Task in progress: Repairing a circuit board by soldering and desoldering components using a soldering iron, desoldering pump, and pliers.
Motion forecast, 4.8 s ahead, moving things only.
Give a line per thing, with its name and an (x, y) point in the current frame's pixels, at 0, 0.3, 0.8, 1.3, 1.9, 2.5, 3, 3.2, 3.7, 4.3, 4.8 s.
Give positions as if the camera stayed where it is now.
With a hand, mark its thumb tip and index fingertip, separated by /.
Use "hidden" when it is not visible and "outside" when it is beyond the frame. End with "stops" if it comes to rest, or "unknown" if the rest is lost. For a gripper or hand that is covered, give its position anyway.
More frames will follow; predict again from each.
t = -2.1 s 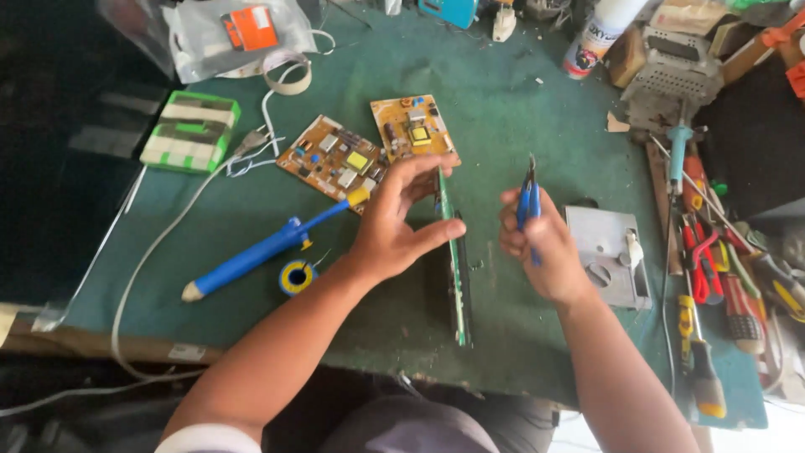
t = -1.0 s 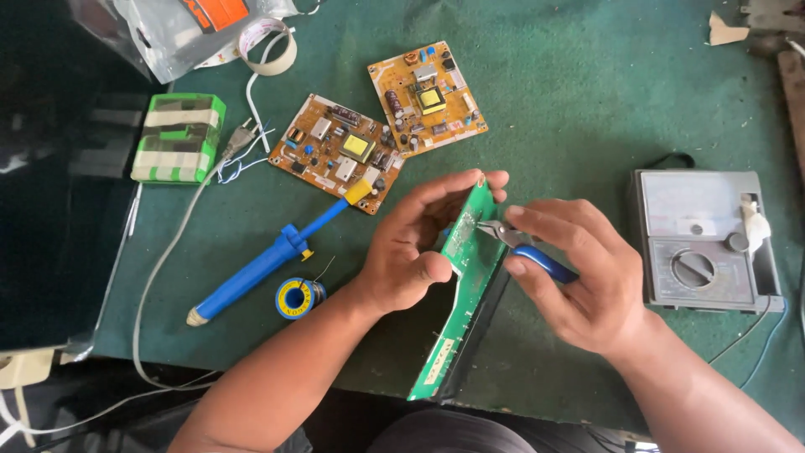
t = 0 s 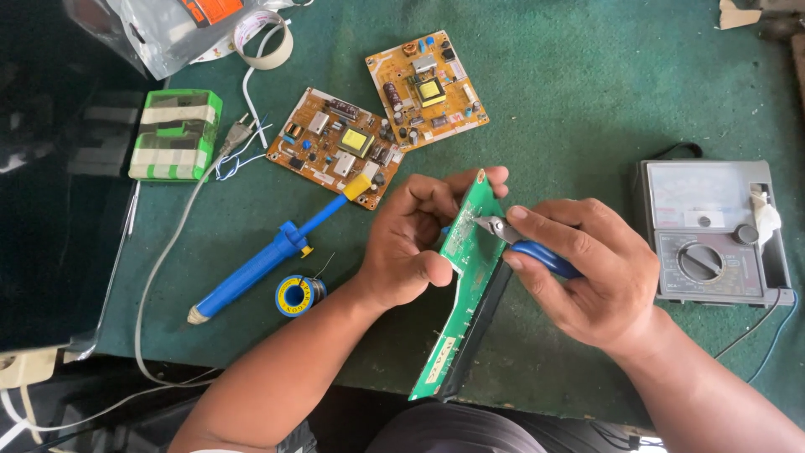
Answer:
green circuit board with black plastic edge: (470, 283) (471, 284) (470, 286) (472, 286) (465, 237) (546, 185) (542, 198) (542, 201) (529, 207) (525, 202) (524, 202)
blue-handled cutting pliers: (523, 244) (522, 245) (521, 247) (526, 242) (585, 166) (696, 163) (704, 164) (693, 169) (669, 160) (635, 162) (637, 162)
left hand: (437, 276)/(446, 218) (438, 280)/(461, 192) (443, 282)/(467, 191) (444, 280)/(469, 188) (368, 236)/(355, 132) (413, 186)/(433, 155) (420, 204)/(448, 184) (427, 205)/(442, 187) (433, 219)/(416, 191) (426, 196)/(428, 169) (428, 203)/(426, 173)
right hand: (513, 256)/(518, 218) (512, 254)/(516, 218) (510, 257)/(514, 221) (516, 254)/(522, 216) (559, 182)/(558, 170) (627, 163)/(647, 141) (627, 169)/(660, 162) (620, 171)/(650, 164) (602, 172)/(623, 163) (581, 166)/(591, 162) (587, 167)/(597, 163)

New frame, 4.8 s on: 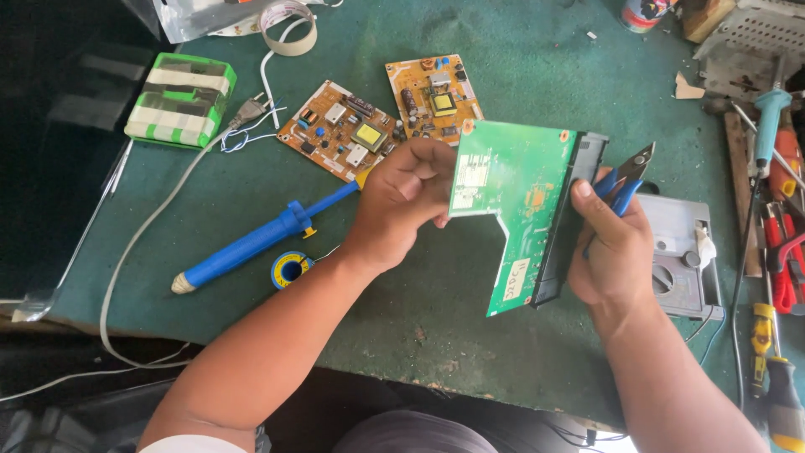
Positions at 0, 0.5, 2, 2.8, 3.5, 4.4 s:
blue-handled cutting pliers: (621, 184) (619, 182) (603, 187) (607, 185) (608, 185) (614, 184)
left hand: (454, 190)/(456, 164) (450, 180)/(451, 148) (453, 175)/(460, 153) (460, 184)/(456, 159) stops
right hand: (580, 184)/(589, 182) (581, 184)/(584, 181) (569, 184)/(568, 185) (570, 183)/(574, 184) (570, 185)/(576, 185) (575, 182)/(582, 187)

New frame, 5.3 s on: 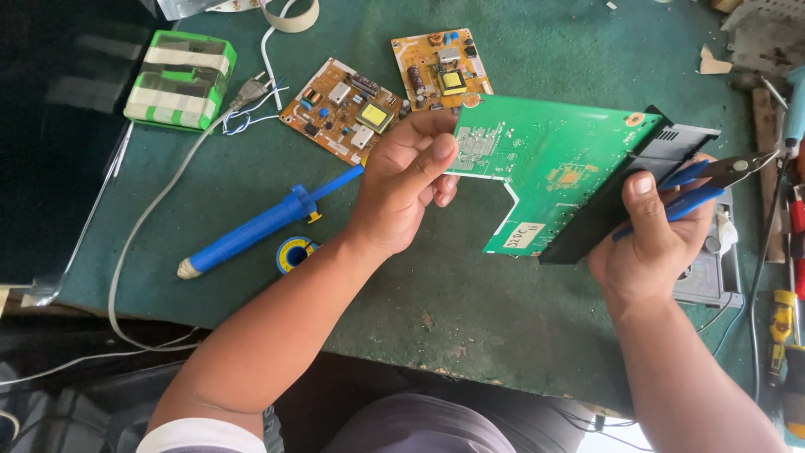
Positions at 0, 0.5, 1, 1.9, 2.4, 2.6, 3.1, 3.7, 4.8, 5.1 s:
green circuit board with black plastic edge: (569, 180) (569, 180) (568, 180) (567, 179) (565, 180) (566, 180) (567, 179) (566, 178) (543, 172) (529, 179)
blue-handled cutting pliers: (698, 186) (699, 185) (697, 185) (695, 185) (693, 185) (693, 185) (694, 185) (692, 184) (661, 169) (636, 160)
left hand: (448, 145)/(459, 128) (449, 149)/(463, 130) (450, 146)/(455, 130) (449, 148)/(459, 128) (446, 147)/(467, 132) (448, 147)/(466, 135) (449, 149)/(464, 126) (448, 147)/(470, 122) (446, 142)/(467, 122) (436, 129)/(436, 135)
right hand: (639, 179)/(671, 150) (638, 179)/(670, 147) (638, 177)/(670, 144) (637, 178)/(670, 144) (635, 178)/(663, 147) (636, 177)/(664, 147) (637, 177)/(666, 144) (635, 176)/(663, 146) (607, 168)/(626, 156) (586, 171)/(605, 172)

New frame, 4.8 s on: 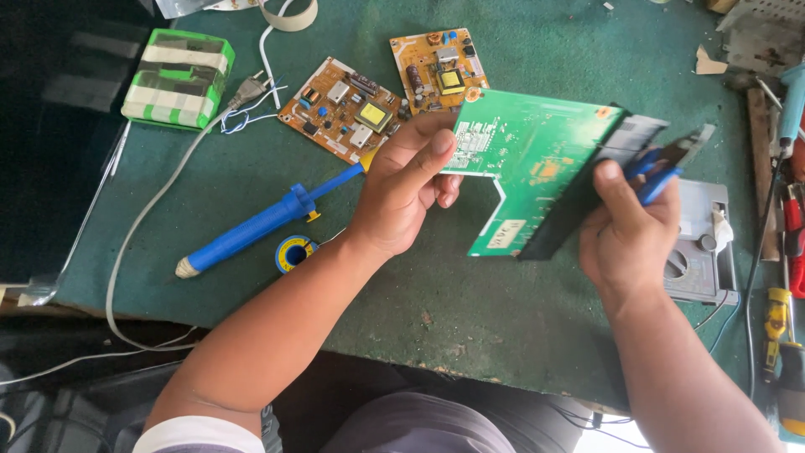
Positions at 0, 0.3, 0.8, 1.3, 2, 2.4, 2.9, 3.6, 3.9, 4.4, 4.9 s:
green circuit board with black plastic edge: (543, 171) (529, 178) (512, 198) (507, 213) (537, 229) (539, 230) (539, 230) (540, 230) (539, 231) (539, 237) (543, 237)
blue-handled cutting pliers: (660, 167) (635, 159) (618, 169) (549, 184) (545, 201) (546, 202) (548, 201) (548, 201) (550, 202) (547, 206) (557, 200)
left hand: (448, 141)/(468, 121) (437, 128)/(437, 134) (431, 144)/(398, 157) (465, 160)/(465, 141) (497, 201)/(500, 149) (497, 200)/(502, 149) (499, 201)/(504, 148) (501, 201)/(507, 145) (500, 206)/(507, 146) (498, 211)/(507, 147) (503, 210)/(514, 149)
right hand: (606, 166)/(626, 155) (585, 170)/(604, 171) (578, 176)/(601, 186) (545, 200)/(548, 159) (543, 200)/(532, 176) (545, 200)/(532, 179) (546, 200)/(533, 179) (547, 199)/(533, 179) (545, 200)/(533, 180) (543, 203)/(531, 184) (555, 200)/(540, 181)

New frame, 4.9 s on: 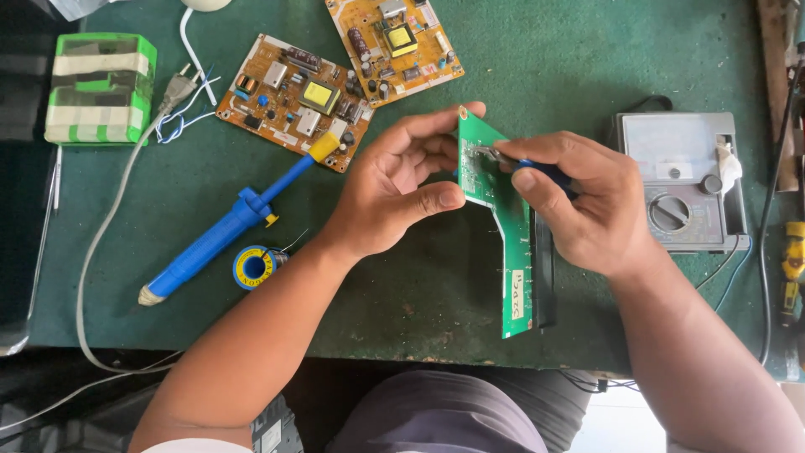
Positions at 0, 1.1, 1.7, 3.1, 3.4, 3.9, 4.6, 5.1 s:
green circuit board with black plastic edge: (509, 220) (510, 221) (515, 215) (486, 201) (499, 197) (499, 202) (499, 190) (498, 192)
blue-handled cutting pliers: (528, 167) (527, 174) (595, 84) (519, 75) stops
left hand: (458, 196)/(467, 118) (459, 200)/(468, 119) (437, 180)/(457, 119) (391, 167)/(412, 96) (394, 147)/(421, 101) (424, 164)/(426, 120) (424, 150)/(422, 127) (420, 150)/(425, 129)
right hand: (521, 172)/(504, 151) (519, 173)/(504, 156) (592, 110)/(591, 71) (624, 113)/(549, 136) (635, 108)/(556, 133) (611, 104)/(543, 140) (621, 96)/(533, 144) (611, 101)/(532, 137)

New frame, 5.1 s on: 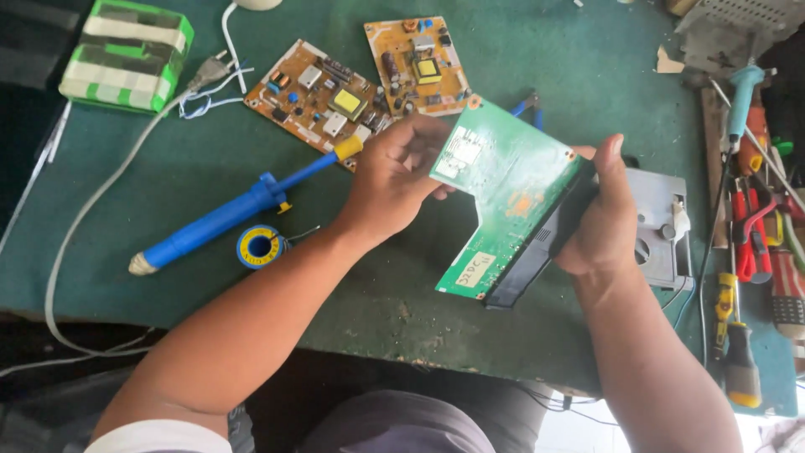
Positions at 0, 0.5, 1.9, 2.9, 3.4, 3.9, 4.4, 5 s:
green circuit board with black plastic edge: (516, 201) (615, 155) (475, 177) (444, 204) stops
tiny electronic component: hidden (453, 130) hidden (510, 212) (462, 145) (452, 150) (461, 149) (445, 125)
left hand: (450, 157)/(458, 139) (452, 144)/(454, 125) (466, 164)/(467, 157) (505, 220)/(503, 202) (453, 152)/(453, 145) (444, 153)/(445, 151) (446, 156)/(452, 146) (438, 141)/(438, 117)
right hand: (617, 138)/(548, 160) (733, 130)/(658, 82) (565, 152)/(527, 154) (509, 205)/(517, 206) (537, 166)/(550, 161) (495, 208)/(510, 179) (767, 194)/(783, 196) (796, 215)/(798, 204)

